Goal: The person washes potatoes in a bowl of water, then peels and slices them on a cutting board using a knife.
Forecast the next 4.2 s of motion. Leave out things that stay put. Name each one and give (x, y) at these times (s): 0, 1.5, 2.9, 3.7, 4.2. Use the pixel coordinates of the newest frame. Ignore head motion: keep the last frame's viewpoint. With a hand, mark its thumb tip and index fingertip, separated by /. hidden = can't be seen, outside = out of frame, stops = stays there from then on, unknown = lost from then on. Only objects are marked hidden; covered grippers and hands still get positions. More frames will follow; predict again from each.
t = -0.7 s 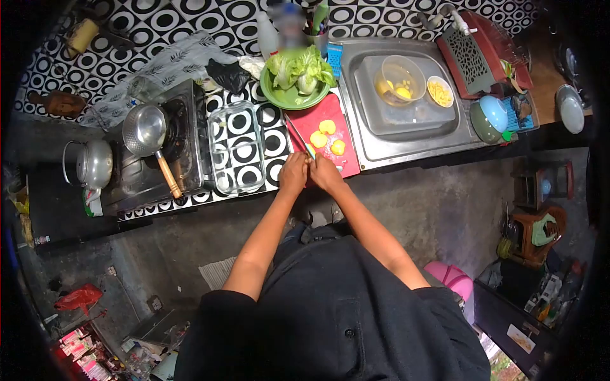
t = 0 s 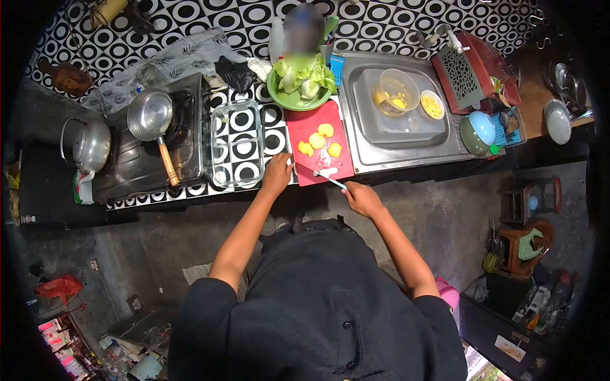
knife with light blue handle: (323, 175) (377, 154) (323, 146) (333, 177) (322, 172)
round yellow potato slice: (316, 140) (316, 140) (299, 161) (308, 152) (308, 153)
left hand: (292, 165)/(290, 155) (320, 144)/(315, 131) (295, 162)/(294, 159) (300, 157)/(308, 143) (306, 162)/(305, 146)
right hand: (344, 190)/(349, 190) (391, 172)/(387, 171) (342, 164)/(339, 157) (341, 206)/(341, 196) (330, 199)/(331, 186)

